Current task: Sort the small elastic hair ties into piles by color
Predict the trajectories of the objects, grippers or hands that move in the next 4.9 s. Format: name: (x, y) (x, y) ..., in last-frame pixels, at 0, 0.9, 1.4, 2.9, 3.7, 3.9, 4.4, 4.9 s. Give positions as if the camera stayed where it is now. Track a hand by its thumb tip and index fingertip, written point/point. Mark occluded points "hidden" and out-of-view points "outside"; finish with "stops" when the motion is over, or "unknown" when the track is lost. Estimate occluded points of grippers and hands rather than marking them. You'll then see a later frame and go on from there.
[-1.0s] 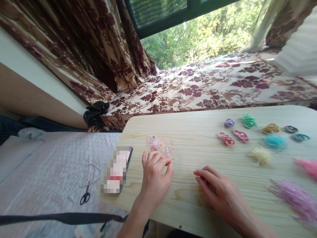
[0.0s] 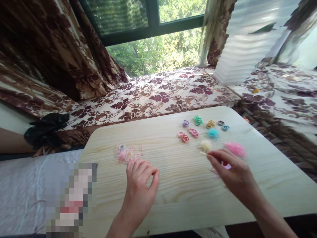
small pink hair tie: hidden hidden hidden (153, 175) (173, 186) (188, 186) (254, 155) hidden
left hand: (154, 170)/(158, 176) (127, 171)/(131, 173) (133, 172)/(141, 168) (147, 177)/(152, 179) (165, 185)/(172, 189) (169, 182)/(176, 185) (182, 179)/(191, 181) (178, 170)/(184, 169)
right hand: (208, 154)/(206, 157) (168, 172)/(167, 173) (167, 172)/(166, 174) (170, 173)/(166, 175) (177, 182)/(176, 192) (193, 183)/(191, 193) (261, 155)/(256, 158) (250, 147)/(245, 145)

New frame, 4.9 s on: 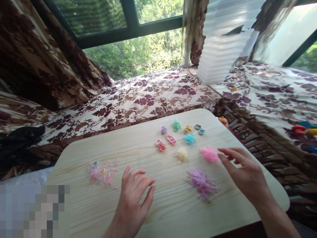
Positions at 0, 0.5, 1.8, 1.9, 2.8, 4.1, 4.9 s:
small pink hair tie: hidden hidden hidden hidden hidden (108, 191) (128, 203)
left hand: (149, 185)/(155, 184) (123, 181)/(128, 179) (102, 191)/(108, 188) (100, 191)/(104, 192) (99, 191)/(102, 194) (104, 197)/(107, 202) (122, 203)/(124, 208)
right hand: (219, 153)/(216, 150) (207, 159)/(205, 151) (134, 185)/(135, 186) (134, 186)/(135, 185) (134, 185)/(136, 186) (135, 185)/(136, 186) (134, 200)/(131, 204)

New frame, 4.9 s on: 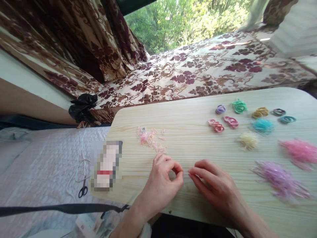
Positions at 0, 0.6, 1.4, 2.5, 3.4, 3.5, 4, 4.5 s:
small pink hair tie: (185, 172) (207, 176) outside hidden hidden hidden hidden hidden
small pink hair tie: hidden hidden (211, 170) (215, 174) (308, 192) (308, 188) outside hidden
left hand: (178, 170)/(182, 175) (197, 175)/(203, 179) (209, 167)/(208, 169) (204, 171)/(206, 167) stops
right hand: (194, 172)/(188, 174) (217, 178)/(212, 182) outside (219, 174)/(216, 185) outside/(307, 200) outside/(309, 197) outside outside

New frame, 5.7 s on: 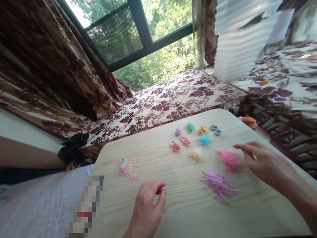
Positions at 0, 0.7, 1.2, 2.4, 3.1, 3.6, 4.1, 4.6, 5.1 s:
small pale yellow hair tie: hidden hidden hidden hidden hidden hidden (137, 177) (147, 181) (185, 161)
left hand: (163, 187)/(166, 188) (172, 188)/(173, 186) (171, 186)/(173, 185) (126, 190)/(131, 188) (132, 175)/(135, 176) (130, 174)/(132, 178) (134, 178)/(136, 181) (143, 182)/(145, 184) (139, 183)/(143, 181)
right hand: (243, 151)/(233, 147) (227, 165)/(222, 152) (246, 153)/(240, 149) (158, 183)/(157, 181) (158, 182)/(156, 181) (158, 182)/(156, 182) (158, 182)/(155, 182) (150, 183)/(148, 184) (186, 163)/(187, 165)

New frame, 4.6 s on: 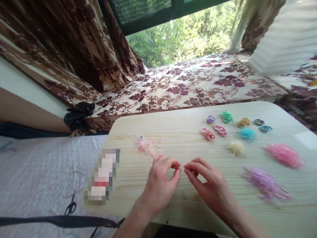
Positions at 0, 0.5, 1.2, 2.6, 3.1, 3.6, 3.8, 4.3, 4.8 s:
small pale yellow hair tie: (182, 166) (238, 154) hidden hidden hidden hidden hidden hidden hidden
small pale yellow hair tie: hidden hidden hidden (153, 154) (173, 163) (191, 170) (224, 162) hidden hidden
left hand: (177, 166)/(180, 169) (170, 166)/(174, 165) (155, 161)/(159, 163) (149, 158)/(153, 161) (167, 163)/(171, 163) (185, 168)/(187, 170) (174, 165)/(176, 167) (167, 166)/(170, 164) (144, 164)/(148, 165)
right hand: (188, 169)/(184, 170) (243, 157)/(238, 159) (236, 158)/(231, 153) (189, 169)/(185, 167) (190, 169)/(184, 168) (199, 172)/(194, 177) (230, 164)/(225, 167) (259, 148)/(255, 146) (201, 169)/(196, 166)

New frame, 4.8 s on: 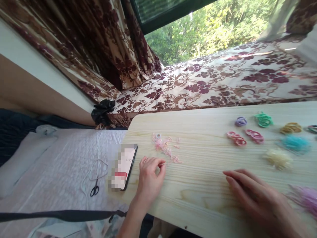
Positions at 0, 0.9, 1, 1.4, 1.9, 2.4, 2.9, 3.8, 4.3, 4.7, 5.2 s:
small pink hair tie: hidden hidden hidden (171, 164) (195, 183) (204, 183) (212, 188) outside outside outside outside
left hand: (162, 164)/(166, 165) (165, 163)/(167, 168) (165, 163)/(167, 168) (167, 164)/(169, 170) (193, 178)/(190, 186) (193, 179)/(197, 186) (199, 185)/(203, 193) (202, 181)/(205, 179) (207, 182)/(209, 182) (214, 181)/(216, 183) (214, 175)/(215, 175)
right hand: (229, 179)/(222, 174) (226, 179)/(221, 173) (226, 178)/(220, 172) (226, 178)/(222, 172) (227, 176)/(221, 172) (221, 192)/(216, 187) (224, 192)/(219, 196) outside outside outside outside

